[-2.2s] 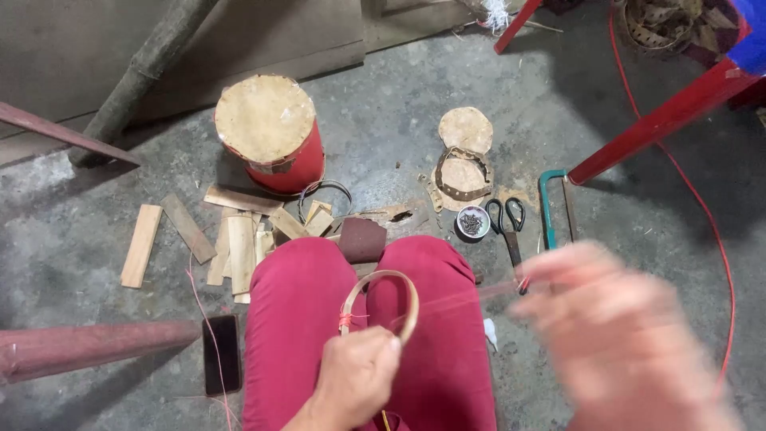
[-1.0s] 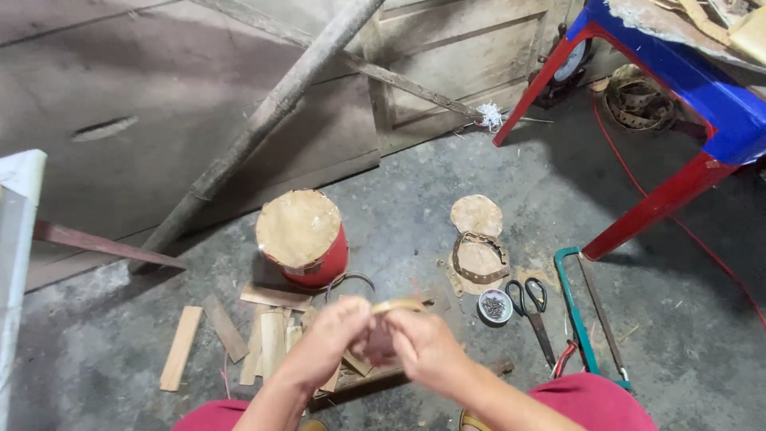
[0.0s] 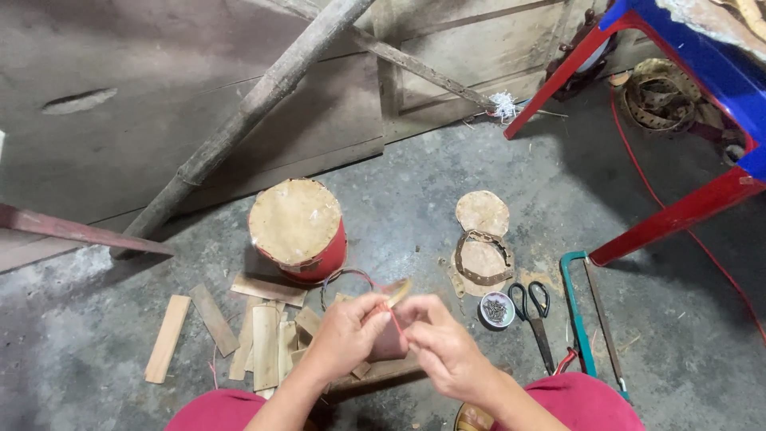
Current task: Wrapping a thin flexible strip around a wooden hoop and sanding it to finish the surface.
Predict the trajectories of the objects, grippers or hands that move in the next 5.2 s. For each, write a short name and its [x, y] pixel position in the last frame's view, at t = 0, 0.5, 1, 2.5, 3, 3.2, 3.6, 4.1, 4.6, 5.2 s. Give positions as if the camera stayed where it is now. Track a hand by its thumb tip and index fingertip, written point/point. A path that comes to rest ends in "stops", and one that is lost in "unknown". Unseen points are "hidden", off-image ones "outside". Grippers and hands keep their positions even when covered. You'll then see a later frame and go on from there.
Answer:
bamboo hoop: [388, 299] [393, 299] [384, 306] [360, 278] [383, 299] [384, 303] [386, 302] [380, 297] [376, 306] [400, 308]
thin red plastic string: [396, 323] [404, 314] [375, 299] [368, 297] hidden hidden hidden hidden [490, 250] [368, 253]
left hand: [382, 317]/[390, 313] [388, 311]/[395, 312] [400, 329]/[394, 331] [360, 292]/[362, 311] [379, 308]/[382, 303] [378, 312]/[381, 315] [384, 305]/[386, 305] [399, 316]/[387, 322] [359, 294]/[368, 305] [376, 299]/[379, 316]
right hand: [412, 344]/[406, 354] [419, 329]/[414, 343] [424, 311]/[420, 325] [380, 306]/[371, 309] [415, 299]/[420, 312] [420, 297]/[430, 312] [412, 306]/[420, 320] [414, 287]/[422, 302] [511, 208]/[455, 198] [379, 303]/[362, 266]

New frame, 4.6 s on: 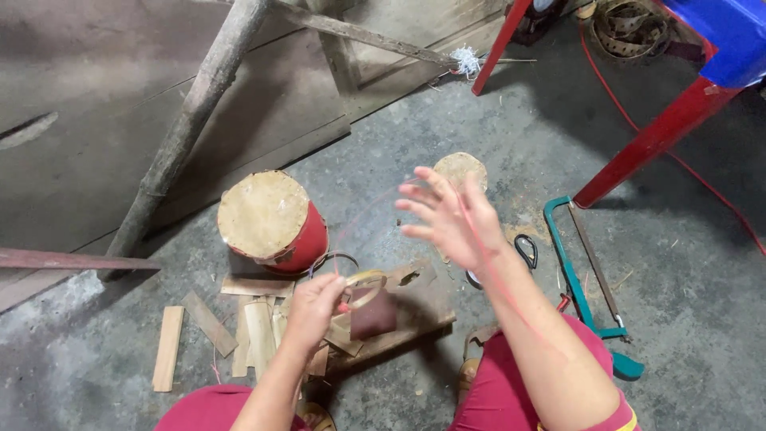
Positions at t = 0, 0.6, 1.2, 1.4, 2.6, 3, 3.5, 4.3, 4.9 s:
bamboo hoop: [360, 290] [381, 288] [336, 256] [355, 266] [370, 280] [353, 279] [346, 286] [357, 273] [352, 280]
thin red plastic string: [461, 215] [341, 239] [340, 243] [311, 233] hidden [355, 274] [347, 263] [349, 293] [349, 305]
left hand: [341, 281]/[352, 291] [356, 283]/[360, 299] [356, 288]/[354, 287] [352, 292]/[356, 267] [361, 289]/[362, 294] [373, 304]/[363, 305] [373, 306]/[369, 320] [333, 275]/[341, 299] [339, 288]/[342, 278]
right hand: [475, 169]/[418, 168] [361, 286]/[338, 252] [361, 300]/[370, 308] [370, 288]/[369, 307] [377, 300]/[383, 317] [387, 273]/[385, 292] [376, 274]/[367, 293] [354, 298]/[359, 308] [363, 318]/[366, 333]

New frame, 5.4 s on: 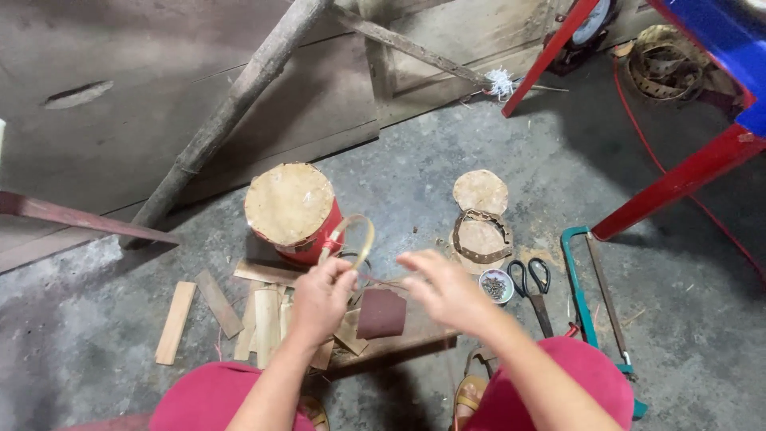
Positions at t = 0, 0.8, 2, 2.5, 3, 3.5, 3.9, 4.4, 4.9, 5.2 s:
bamboo hoop: [348, 245] [375, 258] [380, 271] [392, 277] [378, 277] [386, 286] [385, 305] [389, 307] [380, 274] [377, 274]
thin red plastic string: [383, 283] [412, 348] [338, 243] [374, 284] [379, 287] [385, 291] [387, 304] [389, 321] [348, 265] [354, 276]
left hand: [354, 275]/[358, 279] [381, 283]/[380, 272] [355, 272]/[364, 296] [368, 283]/[373, 297] [366, 293]/[372, 270] [373, 291]/[374, 269] [377, 303]/[375, 309] [385, 306]/[395, 314] [382, 307]/[380, 306] [382, 308]/[378, 308]
right hand: [406, 283]/[399, 261] [408, 282]/[409, 302] [385, 288]/[369, 260] [382, 292]/[388, 306] [384, 313]/[379, 324] [401, 306]/[401, 323] [405, 310]/[413, 326] [416, 301]/[421, 320] [409, 317]/[416, 336] [402, 336]/[405, 350]

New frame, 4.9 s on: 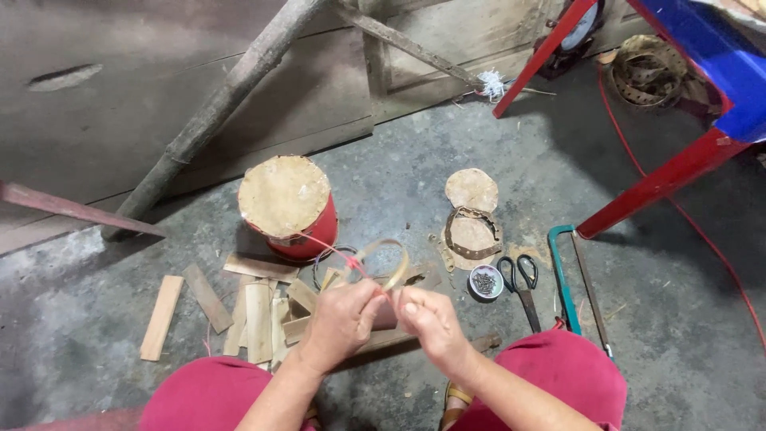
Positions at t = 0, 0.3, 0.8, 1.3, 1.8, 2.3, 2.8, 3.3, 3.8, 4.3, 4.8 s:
bamboo hoop: [378, 267] [375, 267] [376, 277] [372, 275] [395, 282] [375, 267] [377, 272] [392, 292] [391, 289] [375, 283] [394, 283]
thin red plastic string: [347, 257] [354, 268] [367, 273] [335, 248] [370, 291] [365, 276] [377, 312] [369, 301] [361, 291] [355, 282] [337, 256]
left hand: [380, 299]/[378, 298] [379, 300]/[376, 300] [397, 325]/[384, 339] [354, 283]/[358, 308] [369, 298]/[371, 322] [365, 303]/[366, 296] [368, 305]/[366, 300] [380, 318]/[375, 331] [378, 307]/[375, 310] [362, 300]/[359, 319] [363, 285]/[368, 306]
right hand: [407, 309]/[413, 327] [401, 326]/[404, 340] [391, 282]/[392, 301] [446, 238]/[459, 193] [379, 295]/[361, 283] [390, 316]/[388, 322] [395, 325]/[391, 331] [397, 298]/[401, 315] [389, 318]/[386, 330] [457, 214]/[440, 197] [378, 289]/[354, 268]

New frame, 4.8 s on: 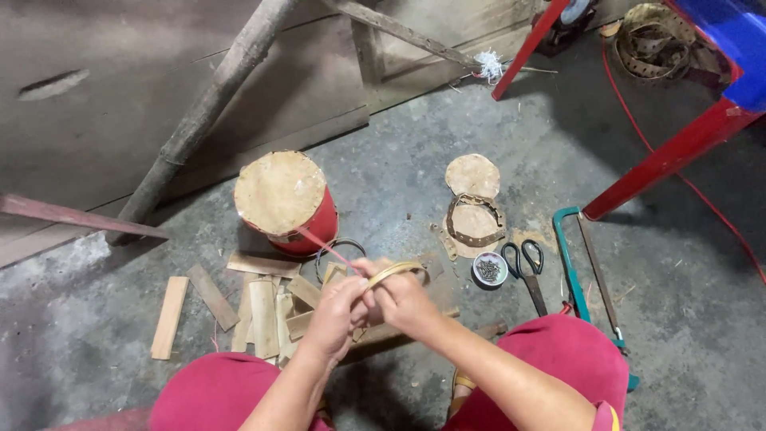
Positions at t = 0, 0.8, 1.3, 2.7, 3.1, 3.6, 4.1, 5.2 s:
bamboo hoop: [393, 278] [383, 276] [377, 261] [373, 278] [378, 273] [398, 281] [379, 271] [348, 262]
thin red plastic string: [333, 253] [361, 268] [366, 254] [350, 258] [342, 248] [355, 269] [370, 295] [368, 287]
left hand: [361, 281]/[367, 303] [364, 299]/[370, 273] [369, 304]/[370, 300] [360, 286]/[363, 301] [353, 275]/[359, 297] [367, 293]/[377, 290] [363, 303]/[373, 288] [366, 292]/[363, 291]
right hand: [376, 285]/[351, 264] [383, 310]/[377, 317] [383, 321]/[389, 331] [479, 176]/[483, 155] [375, 291]/[359, 259] [390, 283]/[370, 287] [390, 309]/[386, 312] [388, 295]/[387, 311]

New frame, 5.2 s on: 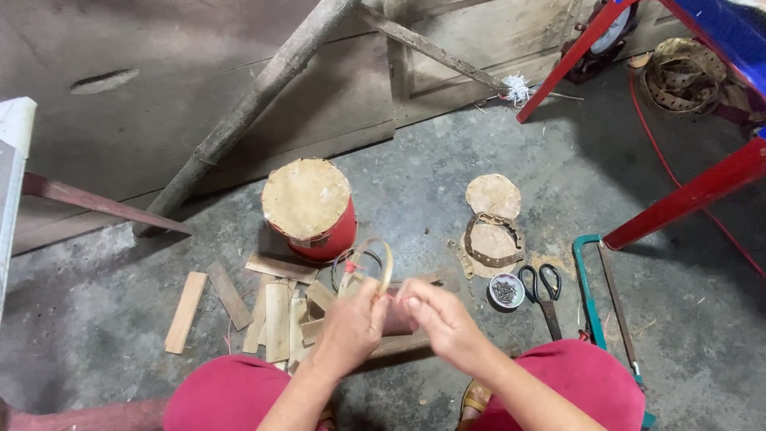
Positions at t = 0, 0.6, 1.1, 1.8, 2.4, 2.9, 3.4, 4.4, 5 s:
bamboo hoop: [367, 268] [373, 277] [389, 284] [393, 293] [389, 282] [386, 279] [375, 284] [387, 274] [383, 282]
thin red plastic string: [389, 295] [363, 273] [345, 258] [387, 308] [376, 283] [412, 365] [370, 284] [384, 302] [380, 274]
left hand: [383, 300]/[380, 298] [398, 324]/[382, 346] [370, 297]/[374, 341] [381, 312]/[383, 308] [380, 314]/[389, 313] [389, 314]/[379, 322] [373, 311]/[364, 339] [373, 303]/[382, 294] [386, 301]/[380, 306]
right hand: [409, 304]/[406, 320] [400, 307]/[395, 322] [397, 306]/[377, 266] [408, 322]/[388, 316] [408, 314]/[398, 326] [421, 313]/[424, 332] [472, 265]/[442, 237] [397, 317]/[411, 333] [407, 303]/[413, 320]

